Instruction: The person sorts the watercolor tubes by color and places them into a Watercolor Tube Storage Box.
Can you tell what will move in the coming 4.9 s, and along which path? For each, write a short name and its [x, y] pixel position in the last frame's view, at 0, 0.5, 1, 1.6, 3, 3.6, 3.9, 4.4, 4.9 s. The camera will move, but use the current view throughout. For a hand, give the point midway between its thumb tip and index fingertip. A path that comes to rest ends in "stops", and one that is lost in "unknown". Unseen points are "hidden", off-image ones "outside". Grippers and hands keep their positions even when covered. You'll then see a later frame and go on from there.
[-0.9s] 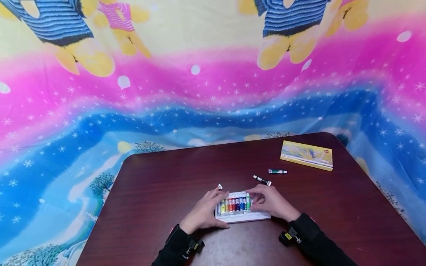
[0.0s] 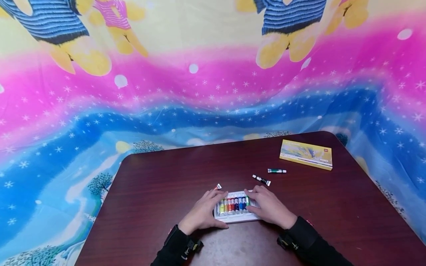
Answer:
dark green paint tube: [277, 171] [277, 171] [277, 171] [274, 171] [286, 162] [272, 170] [252, 193] [253, 201] [253, 203]
right hand: [246, 201] [247, 201] [247, 203] [277, 176] [283, 157] [269, 168] [249, 191] [249, 199] [253, 203]

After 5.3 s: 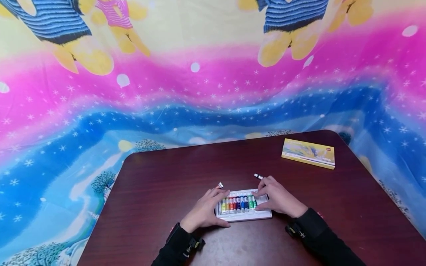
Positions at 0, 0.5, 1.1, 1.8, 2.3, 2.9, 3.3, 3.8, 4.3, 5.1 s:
brown paint tube: [219, 187] [219, 187] [219, 187] [217, 190] [216, 193] [212, 190] [210, 191] hidden hidden [204, 190]
left hand: [231, 207] [231, 207] [231, 208] [229, 202] [212, 196] [206, 189] [206, 188] [206, 188] [209, 191] [209, 191]

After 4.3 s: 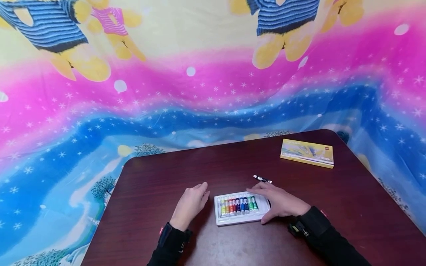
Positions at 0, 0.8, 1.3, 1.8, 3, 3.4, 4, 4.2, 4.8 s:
brown paint tube: hidden [203, 193] [210, 188] [231, 182] [230, 182] [229, 183] [248, 182] [253, 190] [252, 195]
left hand: [208, 193] [208, 193] [212, 187] [233, 182] [222, 209] stops
right hand: [253, 206] [254, 206] [251, 205] [246, 203] [232, 178] [225, 183] [246, 182] [251, 189] [251, 193]

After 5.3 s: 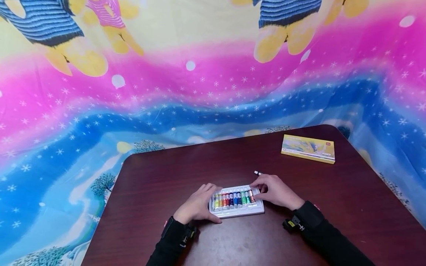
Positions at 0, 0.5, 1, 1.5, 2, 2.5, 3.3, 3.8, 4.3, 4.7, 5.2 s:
black paint tube: [259, 174] [259, 174] [259, 174] [265, 176] [263, 177] [264, 177] [256, 179] [256, 194] stops
right hand: [252, 193] [251, 195] [251, 197] [262, 176] [262, 184] [261, 178] [254, 181] [253, 197] [253, 197] [254, 196] [251, 200]

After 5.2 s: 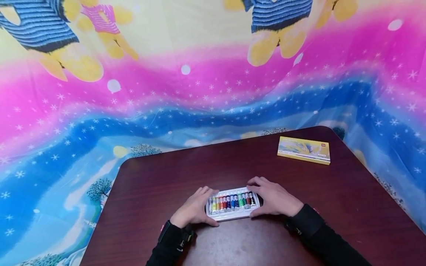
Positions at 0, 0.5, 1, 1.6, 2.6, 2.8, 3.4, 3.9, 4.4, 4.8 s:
light green paint tube: [240, 200] [241, 199] [244, 199] [245, 198] [244, 210] [243, 214] [241, 222] stops
dark green paint tube: [244, 199] [245, 199] [248, 198] [249, 198] [248, 213] [246, 218] [242, 226] stops
brown paint tube: [248, 199] [249, 198] [252, 197] [252, 197] [252, 216] [249, 222] [243, 231] stops
black paint tube: [252, 199] [253, 197] [256, 196] [256, 197] [256, 219] [253, 225] [245, 236] stops
white plastic paint tray: [234, 204] [235, 203] [238, 202] [237, 203] [237, 208] [237, 211] [238, 214] stops
left hand: [220, 208] [221, 207] [223, 206] [223, 206] [219, 198] [219, 197] [223, 198] [223, 198] [223, 201] [224, 202]
right hand: [248, 202] [250, 202] [254, 201] [254, 201] [258, 214] [259, 221] [259, 236] [258, 236] [283, 161] [307, 146]

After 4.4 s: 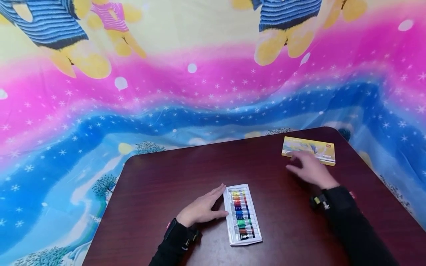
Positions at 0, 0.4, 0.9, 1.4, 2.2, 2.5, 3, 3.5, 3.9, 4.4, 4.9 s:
yellow cardboard paint box: [309, 151] [307, 151] [271, 153] [236, 161] [229, 164] stops
left hand: [227, 199] [227, 200] [227, 200] [226, 195] [226, 178] [224, 176] [221, 177] [220, 178] [220, 178] [222, 181] [223, 183]
right hand: [288, 162] [312, 147] [274, 153] [240, 160] [241, 167] [242, 171] [244, 175] [243, 175] [243, 175] [244, 177] [241, 224]

